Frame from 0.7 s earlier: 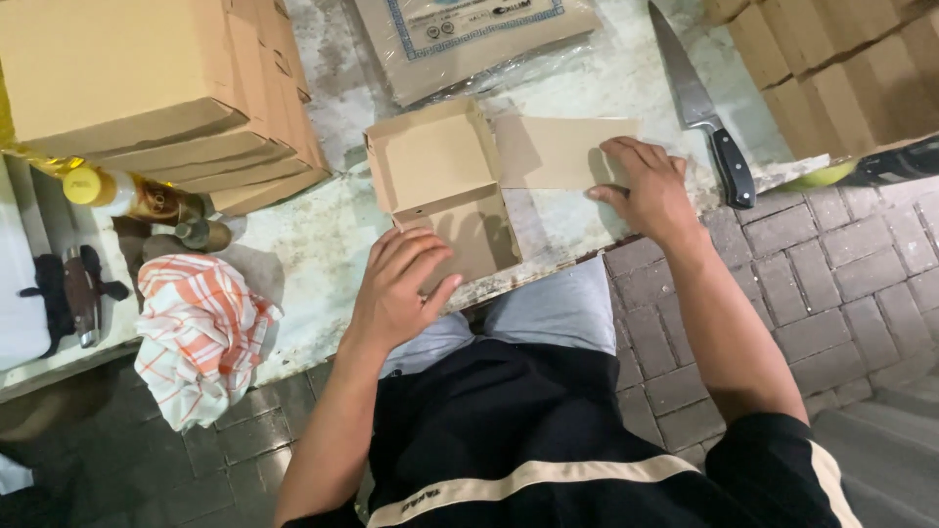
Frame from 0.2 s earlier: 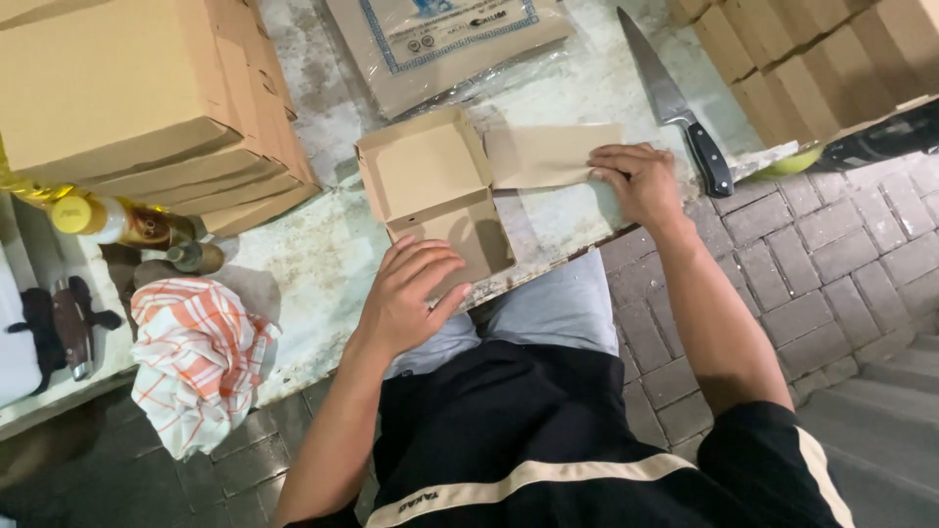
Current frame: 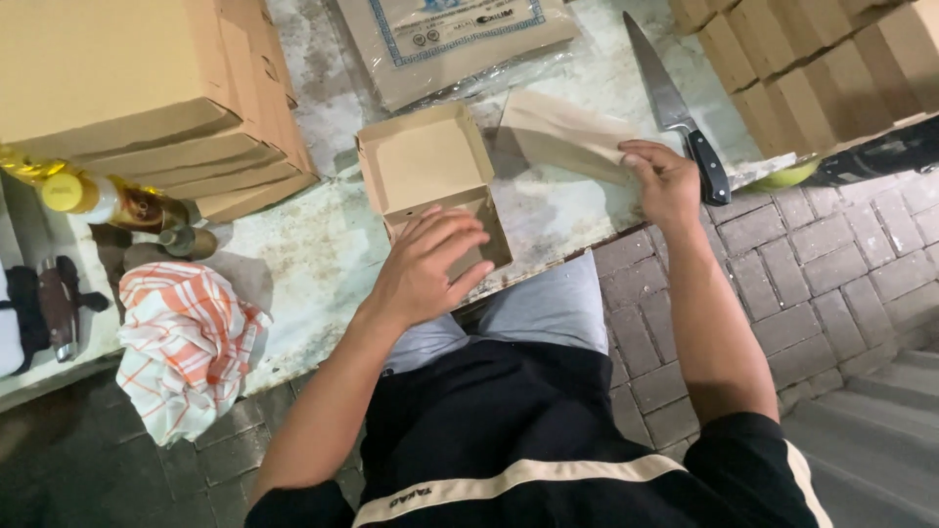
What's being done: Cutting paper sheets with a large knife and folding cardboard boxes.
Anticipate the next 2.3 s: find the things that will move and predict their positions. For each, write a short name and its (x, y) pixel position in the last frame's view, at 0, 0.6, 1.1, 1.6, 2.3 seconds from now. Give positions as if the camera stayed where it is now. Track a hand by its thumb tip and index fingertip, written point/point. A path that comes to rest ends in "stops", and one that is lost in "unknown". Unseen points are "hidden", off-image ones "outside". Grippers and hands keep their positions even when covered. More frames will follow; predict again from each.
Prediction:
glossy brown paper sheet: (569, 139) (512, 207) (459, 246) (450, 242) (449, 246)
left hand: (494, 262)/(487, 234) (447, 208)/(436, 204) (389, 269)/(388, 275) (403, 255)/(383, 248) (416, 283)/(408, 268)
right hand: (626, 156)/(622, 156) (584, 175)/(573, 195) (506, 220)/(519, 187) (491, 225)/(498, 197) (497, 257)/(490, 223)

